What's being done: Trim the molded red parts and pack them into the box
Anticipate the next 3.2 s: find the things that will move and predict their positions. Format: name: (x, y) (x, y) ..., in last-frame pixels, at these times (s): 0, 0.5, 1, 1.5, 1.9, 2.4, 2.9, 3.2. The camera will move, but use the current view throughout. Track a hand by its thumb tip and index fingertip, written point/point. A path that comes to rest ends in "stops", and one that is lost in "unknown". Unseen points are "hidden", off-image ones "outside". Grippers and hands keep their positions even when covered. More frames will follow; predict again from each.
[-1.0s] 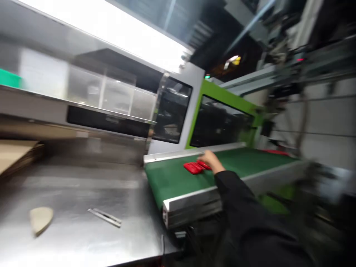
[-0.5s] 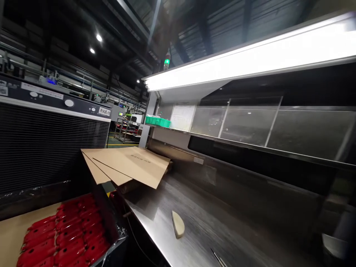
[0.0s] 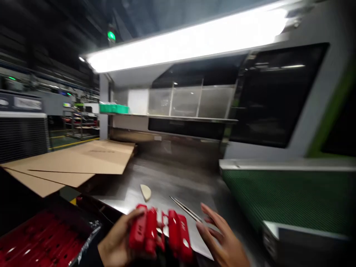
red molded plastic part: (143, 230) (143, 218) (152, 208) (142, 200) (146, 209) (159, 227) (140, 229) (142, 222)
red molded plastic part: (180, 235) (179, 238) (189, 231) (180, 220) (184, 238) (190, 242) (181, 254) (180, 238)
red plastic sprue: (162, 226) (161, 226) (172, 202) (163, 195) (168, 207) (187, 224) (158, 240) (159, 225)
left hand: (146, 207)/(160, 217) (146, 204)/(160, 206) (148, 191)/(163, 201) (143, 193)/(152, 196) (147, 192)/(162, 202) (144, 196)/(161, 196) (140, 202)/(155, 207) (143, 200)/(156, 204)
right hand: (197, 223)/(197, 206) (188, 236)/(178, 224) (192, 223)/(185, 218) (189, 217)/(174, 213) (189, 229)/(180, 227) (191, 233)/(187, 230) (191, 253)/(181, 223) (186, 231)/(175, 217)

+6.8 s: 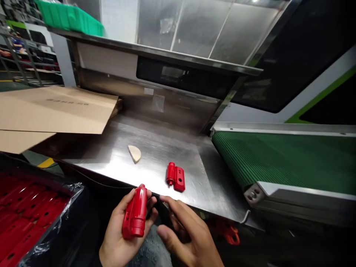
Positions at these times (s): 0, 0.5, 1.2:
red molded plastic part: (136, 213) (143, 223) (146, 228)
thin metal trimming knife: (169, 202) (158, 236) (156, 243)
left hand: (138, 193)/(143, 190) (143, 196)/(153, 196) (150, 197)/(158, 197)
right hand: (162, 227)/(164, 195) (155, 264)/(157, 218) outside/(162, 219)

